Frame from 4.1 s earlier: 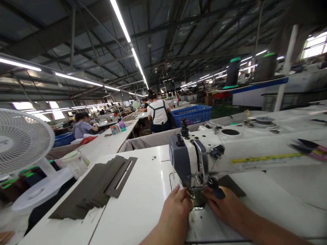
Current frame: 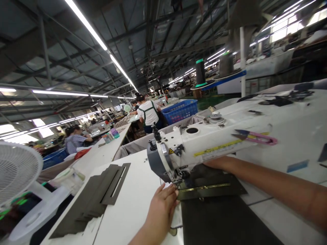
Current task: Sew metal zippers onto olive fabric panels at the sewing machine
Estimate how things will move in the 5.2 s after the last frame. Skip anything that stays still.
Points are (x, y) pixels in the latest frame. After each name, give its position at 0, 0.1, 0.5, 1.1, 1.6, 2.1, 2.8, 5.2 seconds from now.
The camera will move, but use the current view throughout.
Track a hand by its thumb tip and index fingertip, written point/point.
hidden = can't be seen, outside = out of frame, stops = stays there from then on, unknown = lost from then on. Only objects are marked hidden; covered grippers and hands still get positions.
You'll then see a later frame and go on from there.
olive fabric panel with metal zipper: (217, 208) (218, 209) (218, 200) (212, 212) (212, 214) (211, 212) (211, 209) (194, 235)
left hand: (178, 201)/(183, 195) (177, 200)/(184, 197) (174, 196)/(179, 198) (180, 201)/(183, 200) (179, 197)/(182, 198) (178, 194)/(180, 196) (177, 194)/(180, 196) (183, 223)/(190, 211)

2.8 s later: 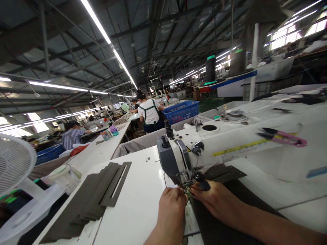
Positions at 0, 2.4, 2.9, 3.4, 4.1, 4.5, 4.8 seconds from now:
olive fabric panel with metal zipper: (225, 214) (209, 244) (225, 241) (228, 235) (228, 225) (228, 228) (218, 229)
left hand: (185, 197)/(188, 199) (195, 230)/(203, 216) (188, 204)/(193, 203) (191, 239)/(196, 240) (199, 233)/(200, 214) (200, 238)/(199, 218) (195, 235)/(195, 218)

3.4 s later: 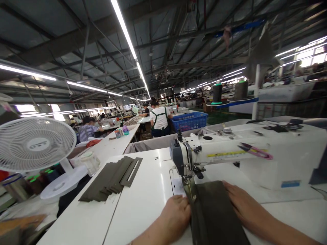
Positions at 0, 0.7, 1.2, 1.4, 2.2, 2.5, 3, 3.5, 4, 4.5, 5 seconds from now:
olive fabric panel with metal zipper: (214, 212) (215, 206) (215, 209) (207, 207) (223, 220) (217, 216) (218, 204) (210, 193) (212, 195) (209, 193) (207, 191)
left hand: (187, 209)/(191, 211) (193, 209)/(195, 198) (193, 212)/(194, 200) (191, 209)/(192, 199) (189, 195)/(196, 194) (193, 193)/(196, 193) (193, 209)/(199, 203) (198, 206)/(197, 205) (193, 205)/(197, 200) (188, 194)/(192, 194) (187, 194)/(189, 194)
right hand: (225, 200)/(217, 191) (215, 170)/(214, 179) (213, 176)/(216, 181) (205, 185)/(199, 184) (199, 194)/(190, 185) (199, 191)/(190, 185) unknown

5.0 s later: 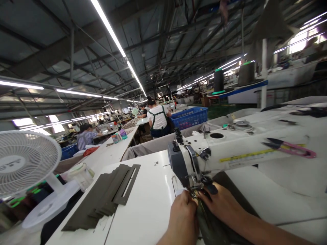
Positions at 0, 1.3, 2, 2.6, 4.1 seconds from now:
olive fabric panel with metal zipper: (222, 208) (228, 204) (226, 198) (220, 195) (216, 190)
left hand: (196, 213)/(199, 212) (201, 224)/(206, 222) (199, 208)/(201, 210) (198, 219)/(202, 216) (195, 204)/(197, 207)

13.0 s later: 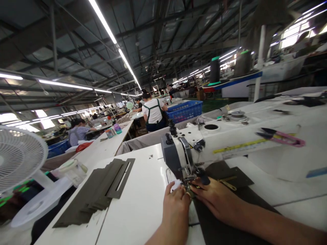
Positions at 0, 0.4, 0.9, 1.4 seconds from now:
right hand: (201, 194)/(189, 193) (197, 191)/(185, 188) (196, 188)/(186, 188) (198, 186)/(189, 189)

